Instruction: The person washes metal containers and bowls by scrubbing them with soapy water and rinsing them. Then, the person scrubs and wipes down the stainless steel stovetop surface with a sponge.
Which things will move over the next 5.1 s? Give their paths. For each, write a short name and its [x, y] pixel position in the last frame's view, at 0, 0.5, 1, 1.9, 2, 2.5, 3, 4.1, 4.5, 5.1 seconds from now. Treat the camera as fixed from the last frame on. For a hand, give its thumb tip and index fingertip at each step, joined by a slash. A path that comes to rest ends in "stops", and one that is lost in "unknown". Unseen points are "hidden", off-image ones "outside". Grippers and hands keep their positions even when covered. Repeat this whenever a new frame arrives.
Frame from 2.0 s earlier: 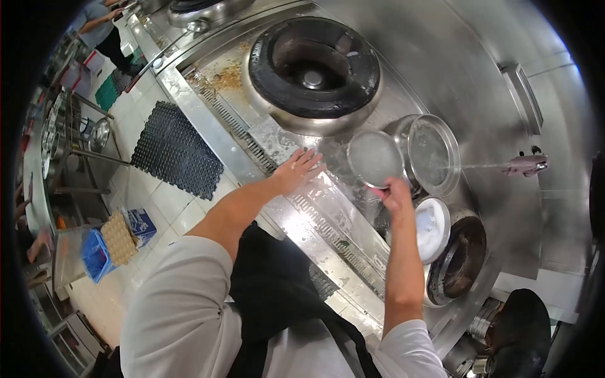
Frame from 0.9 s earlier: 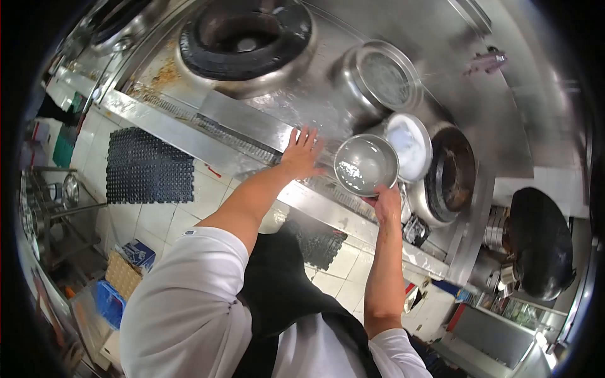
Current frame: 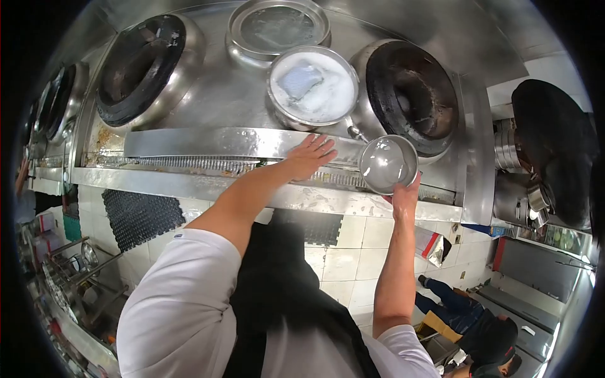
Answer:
small steel bowl: [389, 164] [392, 142] [328, 22] [296, 21] [290, 22] [212, 110] [212, 139] [333, 181] [357, 191] [244, 141]
long steel cover strip: [253, 143] [253, 143] [253, 143] [253, 143] [253, 143] [253, 143] [253, 143] [243, 141] [242, 137] [230, 136]
left hand: [315, 165]/[335, 151] [319, 167]/[338, 153] [201, 160]/[203, 122] [203, 151]/[201, 124] [203, 148]/[201, 124] [176, 142]/[167, 126] [193, 153]/[185, 126] [242, 142]/[246, 126] [226, 132]/[235, 128] [205, 138]/[209, 131]
right hand: [395, 185]/[411, 167] [398, 166]/[423, 145] [334, 28]/[340, 5] [281, 42]/[286, 36] [274, 36]/[275, 35] [203, 122]/[204, 117] [212, 152]/[216, 144] [341, 205]/[338, 199] [361, 209]/[360, 201] [238, 153]/[245, 143]

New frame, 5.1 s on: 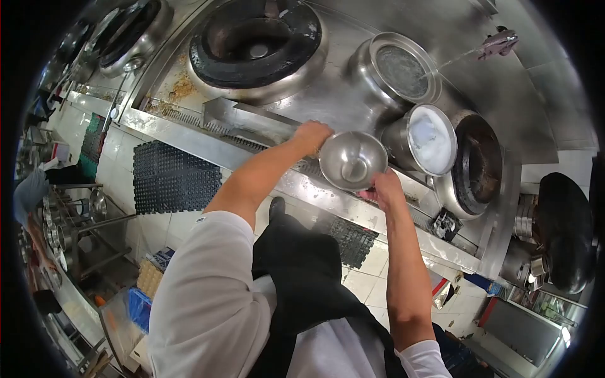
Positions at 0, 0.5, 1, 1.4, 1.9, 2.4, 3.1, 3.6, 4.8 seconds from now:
small steel bowl: [354, 161] [372, 173] [256, 89] [359, 90] [406, 67] stops
long steel cover strip: [315, 144] [299, 139] [296, 143] [309, 140] [326, 150] [341, 152] [452, 170] [470, 173] [493, 251]
left hand: [321, 144]/[325, 138] [254, 118]/[254, 107] [231, 105]/[230, 99] [253, 108]/[255, 98] [310, 135]/[312, 133] [312, 130]/[323, 127] [487, 190]/[490, 184] [497, 187]/[494, 182] [473, 262]/[470, 263]
right hand: [371, 176]/[372, 168] [383, 184]/[383, 171] [266, 89]/[275, 56] [362, 101]/[364, 94] [402, 160]/[401, 152] [347, 313]/[350, 311] [430, 285]/[432, 277] [443, 285]/[441, 277] [467, 303]/[466, 298]

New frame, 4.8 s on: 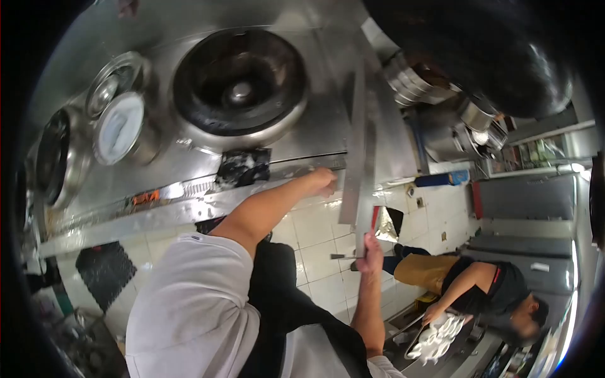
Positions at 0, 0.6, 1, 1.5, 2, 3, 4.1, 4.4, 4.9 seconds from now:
long steel cover strip: [362, 142] [369, 101] [369, 95] stops
green scouring sponge: [113, 129] [113, 129] [113, 129] [113, 129] [110, 132] [119, 118] [114, 116] [116, 119] [85, 166]
left hand: [337, 177]/[338, 181] [160, 236]/[161, 235] [128, 242]/[122, 240] [105, 235]/[89, 227] [90, 226]/[80, 224] [93, 169]/[101, 162] [100, 106]/[106, 104] [106, 116]/[108, 114] [73, 196]/[69, 189]
right hand: [367, 235]/[365, 229] [396, 163]/[397, 159] [253, 181]/[255, 167] [177, 200]/[181, 190] [114, 143]/[114, 119] [118, 116]/[128, 103] [127, 121]/[126, 114] [126, 116]/[119, 116] [84, 169]/[89, 158]

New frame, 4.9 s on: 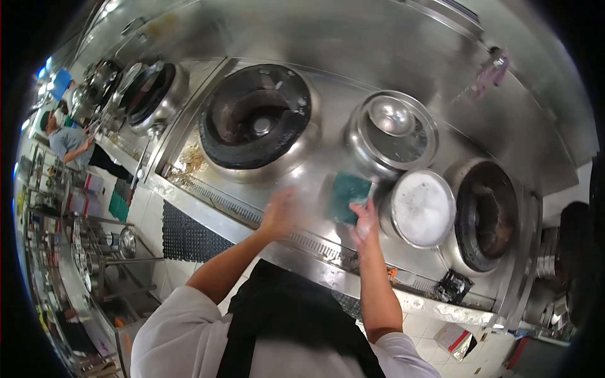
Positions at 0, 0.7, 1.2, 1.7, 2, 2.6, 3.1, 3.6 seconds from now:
green scouring sponge: [350, 198] [323, 111] [326, 90] [233, 80] [210, 104] [209, 99] [198, 148] [203, 169]
left hand: [297, 204]/[292, 189] [183, 193]/[174, 185] [185, 193]/[179, 185] [183, 186]/[181, 178] [180, 184]/[178, 177] [176, 187]/[175, 186] stops
right hand: [353, 205]/[358, 192] [317, 114]/[324, 109] [327, 90]/[327, 88] [233, 77]/[234, 77] [213, 96]/[213, 96] [210, 100]/[208, 105] [197, 138]/[198, 142] [202, 164]/[205, 168]

